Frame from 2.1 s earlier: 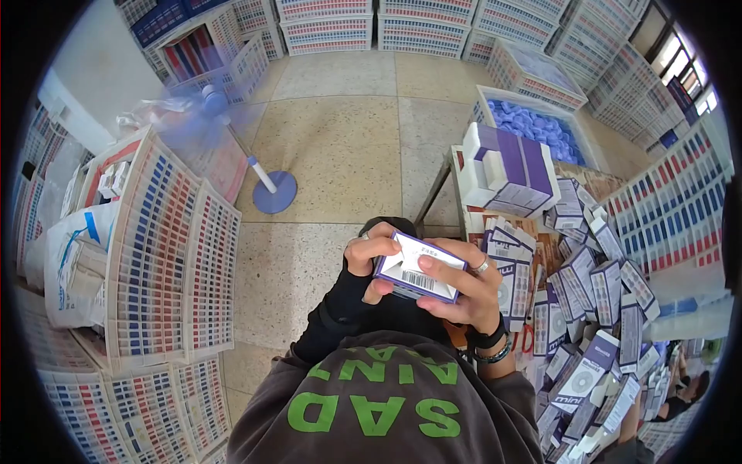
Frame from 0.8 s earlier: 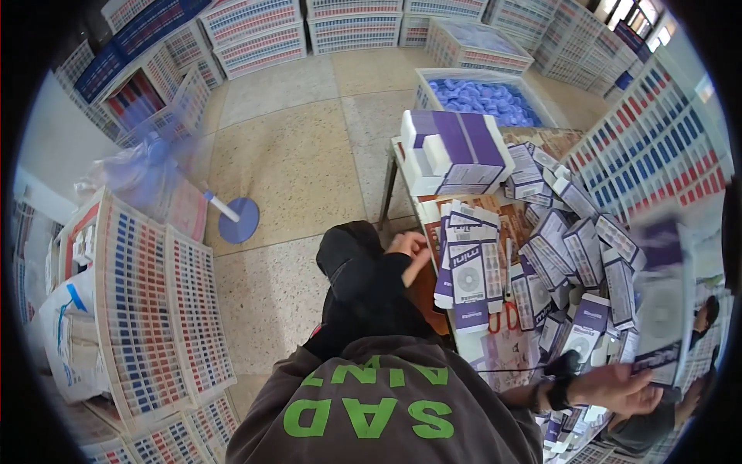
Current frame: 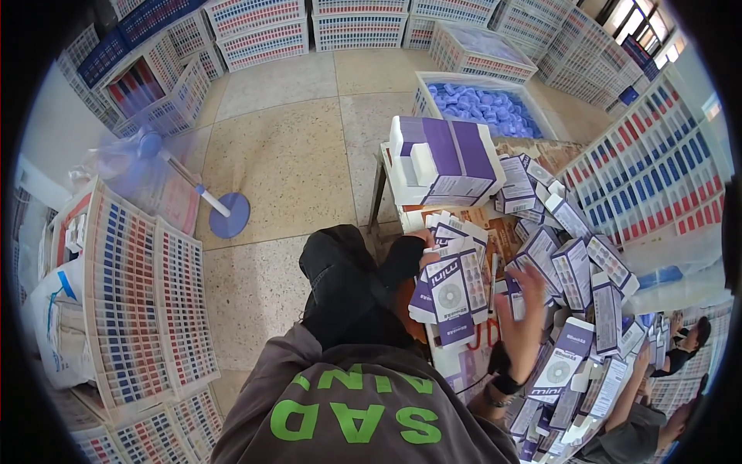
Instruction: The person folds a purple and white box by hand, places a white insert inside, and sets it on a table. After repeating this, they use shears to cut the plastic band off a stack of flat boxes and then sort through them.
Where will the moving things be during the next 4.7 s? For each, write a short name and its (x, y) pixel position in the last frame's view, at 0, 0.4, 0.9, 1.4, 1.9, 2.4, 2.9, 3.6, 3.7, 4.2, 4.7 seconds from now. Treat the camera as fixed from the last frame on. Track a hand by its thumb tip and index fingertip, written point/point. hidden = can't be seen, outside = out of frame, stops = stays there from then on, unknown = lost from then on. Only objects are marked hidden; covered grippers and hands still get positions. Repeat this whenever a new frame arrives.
purple and white box: (454, 288) (451, 240) (484, 224) (498, 225) (486, 235) (483, 260) (474, 262) (473, 270) (470, 272) (427, 303) (415, 330)
left hand: (439, 264)/(429, 248) (438, 234)/(425, 227) (473, 232)/(458, 225) (492, 267)/(482, 205) (472, 261)/(462, 208) (471, 274)/(469, 244) (469, 283)/(467, 245) (465, 298)/(467, 251) (460, 297)/(461, 251) (406, 319)/(410, 288) (392, 337)/(396, 314)
right hand: (495, 301)/(516, 272) (432, 273)/(493, 212) (446, 255)/(519, 199) (464, 254)/(546, 202) (499, 260)/(544, 205) (509, 255)/(515, 213) (502, 254)/(500, 225) (475, 291)/(486, 255) (473, 293)/(483, 258) (433, 334)/(435, 302) (420, 356)/(417, 332)

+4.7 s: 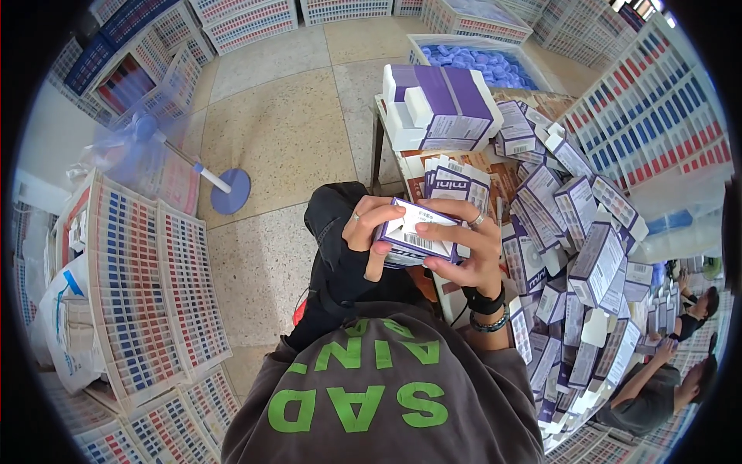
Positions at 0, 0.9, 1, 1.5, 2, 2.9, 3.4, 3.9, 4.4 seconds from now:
purple and white box: (420, 233) (678, 272) (691, 307) hidden hidden hidden hidden hidden hidden
purple and white box: (456, 191) (456, 191) (450, 211) (452, 209) (440, 211) (425, 241) (430, 238) (439, 244) (579, 277)
left hand: (394, 238)/(397, 211) (429, 222)/(409, 202) (435, 226)/(419, 214) (437, 215)/(428, 219) (433, 235)/(433, 190) (435, 217)/(431, 183) (446, 218)/(437, 177) (452, 228)/(444, 174) (441, 201)/(430, 184)
right hand: (427, 262)/(421, 229) (663, 332)/(672, 346) (677, 314)/(681, 340) (552, 244)/(591, 218) (416, 210)/(503, 153) (447, 180)/(453, 166) (471, 187)/(469, 170) (460, 223)/(469, 183) (631, 310)/(649, 304)

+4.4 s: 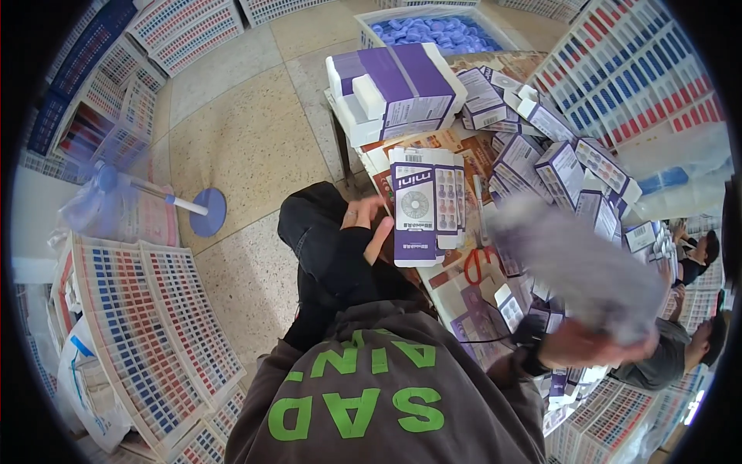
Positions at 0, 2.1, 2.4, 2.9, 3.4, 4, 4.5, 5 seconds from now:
purple and white box: (424, 206) (424, 208) (417, 214) (408, 219) (400, 238) (392, 287) (701, 310) hidden
left hand: (402, 227)/(388, 206) (418, 242)/(394, 203) (416, 242)/(405, 197) (405, 247)/(385, 193) (392, 274)/(362, 212) (360, 324)/(353, 257) (405, 245)/(389, 243) (421, 258)/(410, 258)
right hand: (625, 350)/(647, 335) (431, 200)/(460, 149) (440, 203)/(460, 154) (415, 229)/(418, 191) (396, 267)/(398, 226) (389, 329)/(399, 282) (688, 324)/(695, 336) (435, 250)/(503, 199)

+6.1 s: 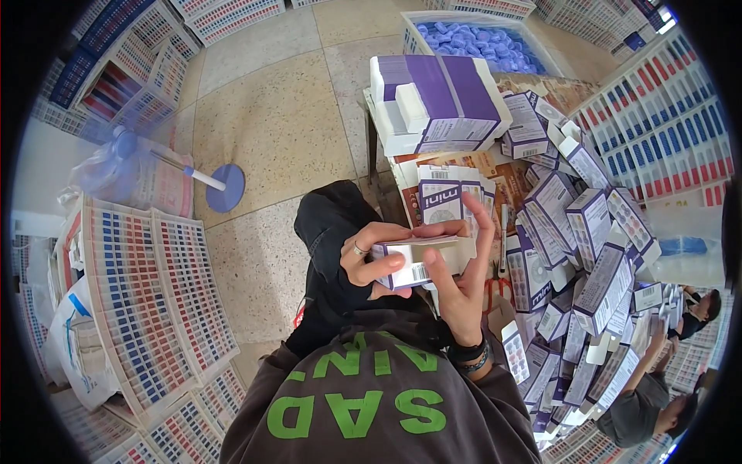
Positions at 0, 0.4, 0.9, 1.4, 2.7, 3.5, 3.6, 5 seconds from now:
purple and white box: (450, 203) (450, 203) (450, 203) (450, 203) (450, 203) (443, 256) (435, 257) (404, 305)
left hand: (411, 291)/(397, 254) (404, 289)/(395, 257) (379, 292)/(349, 238) (374, 338)/(358, 274) (403, 266)/(398, 262) (406, 299)/(437, 220) (403, 299)/(428, 226) (374, 342)/(370, 318)
right hand: (441, 254)/(470, 199) (434, 244)/(449, 196) (387, 295)/(392, 248) (386, 332)/(395, 293) (419, 232)/(487, 192) (380, 324)/(493, 230) (385, 316)/(496, 235) (399, 352)/(402, 315)

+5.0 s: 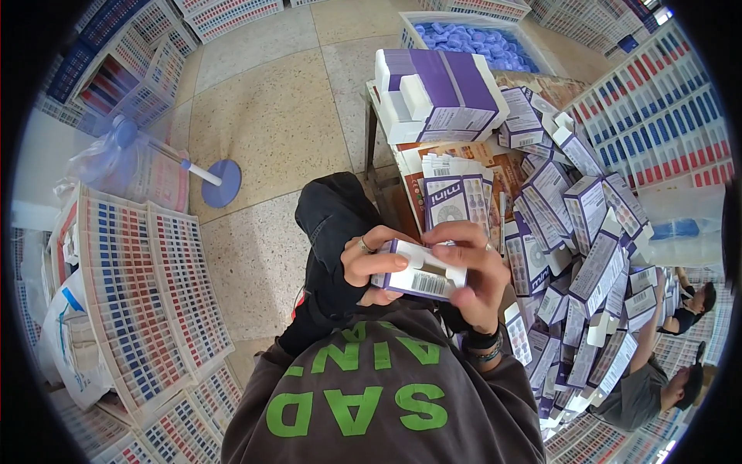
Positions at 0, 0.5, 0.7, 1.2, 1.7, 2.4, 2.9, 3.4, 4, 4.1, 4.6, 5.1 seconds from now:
purple and white box: (420, 270) (417, 268) (419, 273) (407, 255) (401, 257) (416, 269) (655, 264) (530, 278) stops
purple and white box: (454, 203) (454, 203) (454, 203) (454, 203) (454, 203) (454, 203) (454, 203) (454, 203) (463, 194) (458, 200) (465, 222) (449, 240)
left hand: (404, 291)/(403, 260) (397, 293)/(395, 254) (403, 303)/(398, 257) (399, 284)/(387, 246) (390, 294)/(383, 256) (389, 289)/(394, 226) (448, 252)/(427, 251) (436, 216)/(438, 211) (465, 221)/(466, 180) (466, 227)/(469, 179) (459, 244)/(453, 182) (463, 260)/(457, 227)
right hand: (436, 290)/(438, 250) (415, 321)/(421, 254) (420, 318)/(440, 247) (408, 294)/(430, 256) (401, 293)/(423, 260) (430, 301)/(456, 262) (660, 281)/(677, 296) (448, 223)/(506, 188) (456, 227)/(525, 164) (456, 237)/(522, 166) (497, 223)/(491, 189) (505, 217)/(495, 203)

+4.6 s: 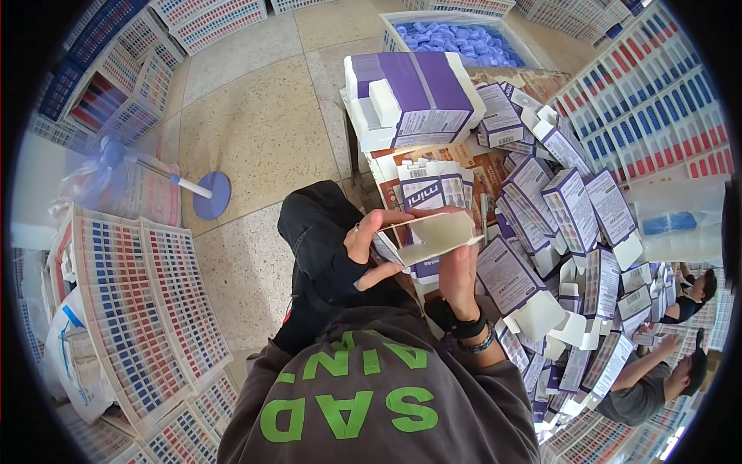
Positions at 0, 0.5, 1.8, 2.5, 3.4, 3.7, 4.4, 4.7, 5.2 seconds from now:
purple and white box: (516, 284) (516, 284) (516, 284) (516, 284) (516, 284) (623, 302) (647, 322) (647, 322) hidden
purple and white box: (427, 238) (409, 258) (383, 304) (366, 340) hidden hidden hidden hidden hidden
purple and white box: (499, 340) (499, 340) (499, 340) (499, 340) (499, 340) (499, 340) (496, 314) (689, 323) (660, 289)
left hand: (409, 267)/(388, 208) (413, 284)/(395, 255) (358, 355)/(349, 314) (327, 394)/(326, 348) (422, 276)/(420, 236) (433, 302)/(439, 256) (428, 285)/(437, 251) (416, 271)/(425, 256) (410, 273)/(418, 260)
right hand: (442, 247)/(441, 208) (447, 242)/(440, 225) (370, 361)/(370, 334) (342, 404)/(348, 383) (482, 323)/(517, 291) (591, 330)/(625, 325) (501, 345)/(525, 325) (675, 370)/(685, 372) (652, 312)/(671, 297)

